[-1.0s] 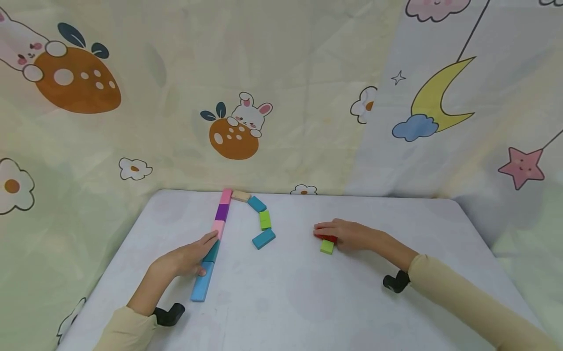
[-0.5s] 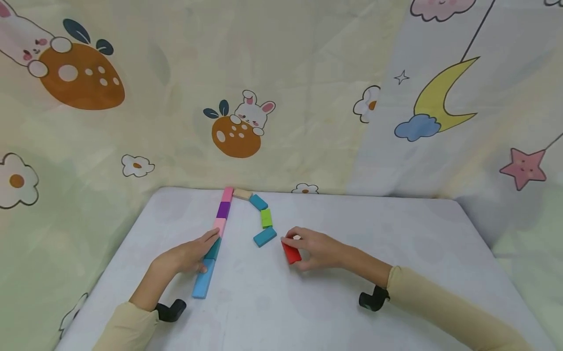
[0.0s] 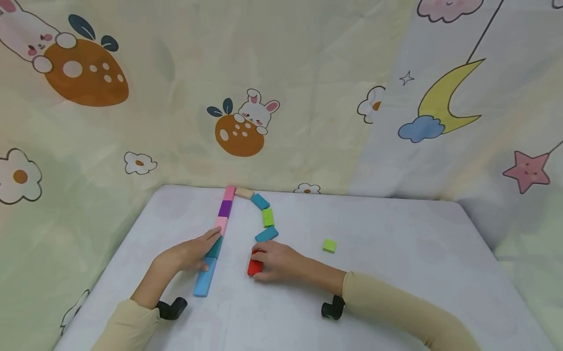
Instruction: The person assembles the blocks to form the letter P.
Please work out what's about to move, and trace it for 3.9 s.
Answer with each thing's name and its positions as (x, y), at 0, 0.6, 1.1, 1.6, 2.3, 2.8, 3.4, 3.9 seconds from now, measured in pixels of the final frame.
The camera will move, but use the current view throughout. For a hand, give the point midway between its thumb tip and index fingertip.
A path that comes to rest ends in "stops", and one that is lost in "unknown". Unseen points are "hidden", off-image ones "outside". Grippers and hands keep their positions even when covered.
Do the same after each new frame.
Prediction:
red rectangular block: (255, 264) (243, 264) (241, 251) (243, 246) stops
small lime green square block: (330, 246) (330, 246) (330, 246) (330, 246) (330, 246) (329, 244) (319, 242) (250, 241)
right hand: (254, 271) (244, 271) (241, 257) (242, 251) (307, 231) (327, 250) (318, 245) (249, 246)

